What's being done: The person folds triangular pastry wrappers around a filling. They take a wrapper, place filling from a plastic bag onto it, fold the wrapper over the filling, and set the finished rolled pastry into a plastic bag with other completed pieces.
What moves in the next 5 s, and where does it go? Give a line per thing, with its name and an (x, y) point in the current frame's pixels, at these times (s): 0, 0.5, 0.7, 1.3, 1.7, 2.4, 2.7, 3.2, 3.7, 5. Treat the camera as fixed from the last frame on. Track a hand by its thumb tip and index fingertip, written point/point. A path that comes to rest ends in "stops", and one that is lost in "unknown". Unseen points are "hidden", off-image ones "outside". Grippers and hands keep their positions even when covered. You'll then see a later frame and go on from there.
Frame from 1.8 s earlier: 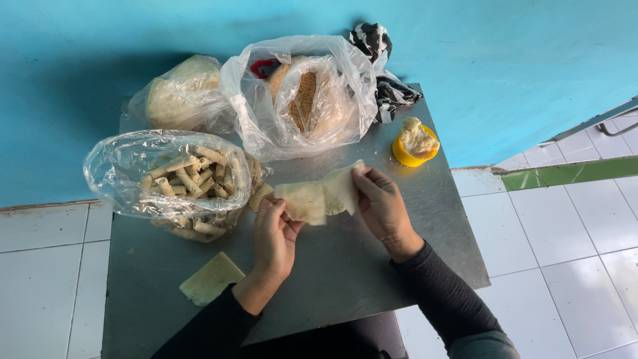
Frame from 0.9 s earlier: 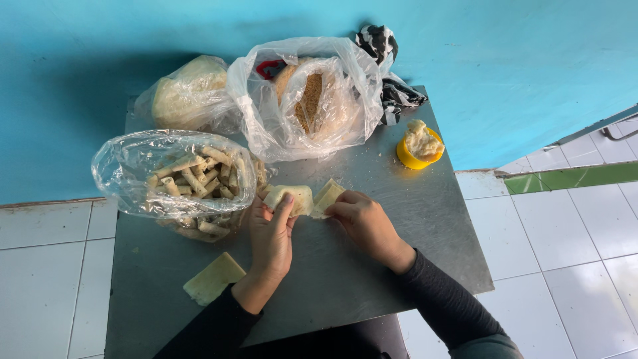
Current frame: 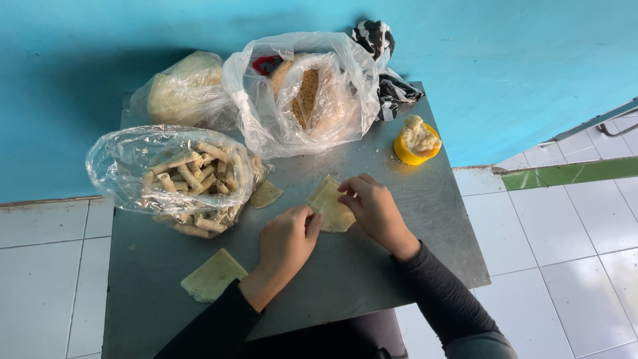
left hand: (321, 216)/(311, 219) (317, 212)/(305, 219) (318, 212)/(305, 217) (325, 217)/(317, 205) (326, 221)/(321, 208) (328, 228)/(326, 210) (328, 228)/(326, 209) (326, 225)/(328, 208) (324, 229)/(328, 208) (324, 228)/(323, 212)
right hand: (342, 199)/(343, 190) (340, 198)/(342, 193) (339, 197)/(342, 191) (407, 159)/(407, 128) (406, 161)/(413, 141) (434, 157)/(405, 140) (444, 155)/(424, 145) (354, 187)/(334, 195) (368, 196)/(335, 181) (371, 199)/(343, 181)

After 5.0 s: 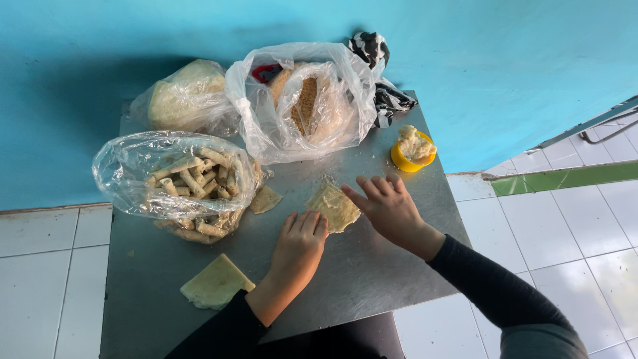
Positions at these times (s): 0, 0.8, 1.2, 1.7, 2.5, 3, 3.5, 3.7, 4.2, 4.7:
left hand: (323, 233)/(323, 217) (324, 233)/(322, 218) (317, 223)/(311, 222) (317, 222)/(309, 219) (318, 225)/(311, 221) (319, 225)/(308, 223) (325, 219)/(316, 212) (327, 218)/(317, 208) (324, 216)/(316, 207) (323, 215)/(317, 207)
right hand: (369, 204)/(342, 186) (363, 216)/(338, 191) (355, 225)/(327, 211) (382, 199)/(363, 196) (374, 213)/(349, 206) (358, 163)/(350, 151) (304, 126)/(293, 115) (309, 130)/(296, 119) (313, 89)/(312, 86) (337, 93)/(328, 95)

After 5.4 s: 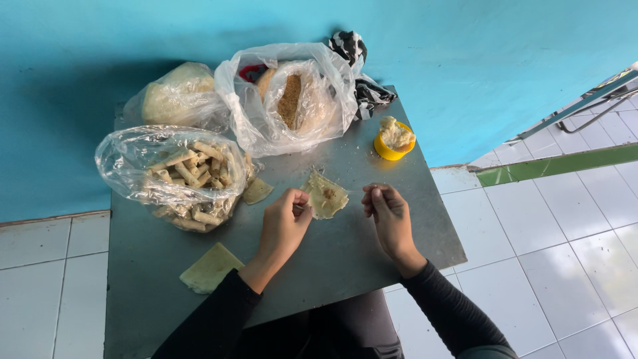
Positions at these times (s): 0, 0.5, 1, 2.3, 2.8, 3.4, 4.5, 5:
small clear plastic spoon: (341, 192) (331, 209) (329, 149) (330, 206) (327, 160) hidden hidden hidden
left hand: (312, 207)/(306, 199) (311, 207)/(305, 198) (314, 203)/(311, 199) (311, 206)/(304, 194) (311, 203)/(305, 195) (320, 209)/(318, 208) (312, 211)/(318, 206) (316, 203)/(312, 202)
right hand: (376, 190)/(366, 190) (356, 226)/(347, 220) (358, 144)/(348, 137) (352, 213)/(345, 209) (347, 170)/(344, 170) (344, 205)/(348, 196) (329, 210)/(328, 195) (325, 204)/(324, 198)

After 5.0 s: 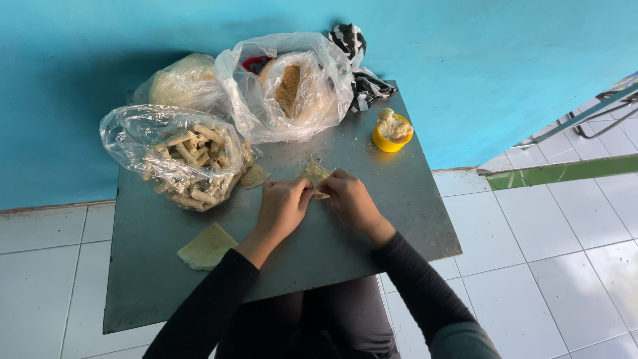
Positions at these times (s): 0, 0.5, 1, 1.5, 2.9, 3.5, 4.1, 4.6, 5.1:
triangular pastry wrapper: hidden hidden (319, 191) (319, 191) hidden (336, 197) (319, 206) (314, 208) (314, 208)
small clear plastic spoon: hidden hidden hidden hidden hidden hidden (284, 97) (298, 101) (329, 130)
left hand: (313, 191)/(309, 191) (316, 195)/(308, 190) (313, 183)/(309, 181) (311, 178)/(304, 174) (307, 184)/(306, 183) (325, 195)/(328, 190) (304, 204)/(306, 195) (296, 208)/(287, 192) (295, 211)/(292, 194)
right hand: (323, 194)/(322, 188) (323, 187)/(324, 182) (321, 183)/(324, 175) (320, 176)/(324, 170) (245, 132)/(236, 127) (308, 118)/(302, 102) (280, 111)/(277, 104) (315, 81)/(307, 84) (368, 126)/(359, 127)

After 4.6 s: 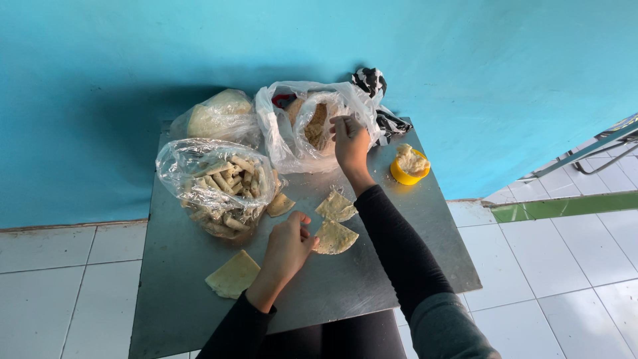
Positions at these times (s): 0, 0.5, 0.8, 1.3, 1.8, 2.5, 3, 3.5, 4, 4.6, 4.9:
small clear plastic spoon: (321, 135) (351, 163) (344, 229) (341, 245) (360, 184) hidden hidden hidden hidden hidden hidden
left hand: (317, 239)/(308, 222) (315, 241)/(313, 224) (315, 237)/(312, 223) (314, 236)/(311, 223) (319, 227)/(317, 229) (327, 247)/(322, 241) (323, 250)/(324, 245) (328, 237)/(323, 236) (325, 236)/(319, 230) (327, 234)/(314, 230) (326, 236)/(319, 232)
right hand: (338, 117)/(331, 119) (390, 160)/(381, 161) (375, 223)/(365, 222) (366, 254)/(358, 249) (391, 193)/(380, 187) (355, 242)/(357, 236) (335, 255)/(334, 241) (333, 238)/(331, 235) (328, 231)/(330, 222) stops

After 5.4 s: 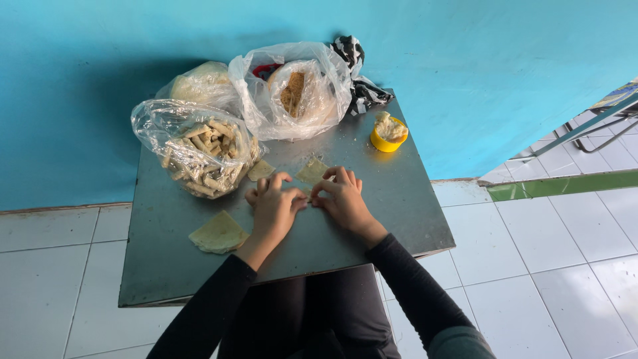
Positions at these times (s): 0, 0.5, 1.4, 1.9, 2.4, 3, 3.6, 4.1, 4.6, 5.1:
small clear plastic spoon: hidden hidden hidden hidden hidden (297, 99) (299, 101) (307, 102) (307, 99) (332, 168)
left hand: (305, 204)/(302, 199) (303, 201)/(293, 192) (258, 143)/(252, 132) (307, 175)/(299, 171) (307, 177)/(300, 170) (309, 173)/(304, 174) (304, 170)/(303, 168) stops
right hand: (314, 203)/(315, 194) (313, 198)/(321, 186) (332, 172)/(331, 162) (332, 173)/(320, 170) (299, 124)/(290, 106) (304, 88)/(304, 86) (314, 88)/(309, 89) (334, 91)/(325, 94) (335, 88)/(325, 92) (363, 162)/(350, 164)

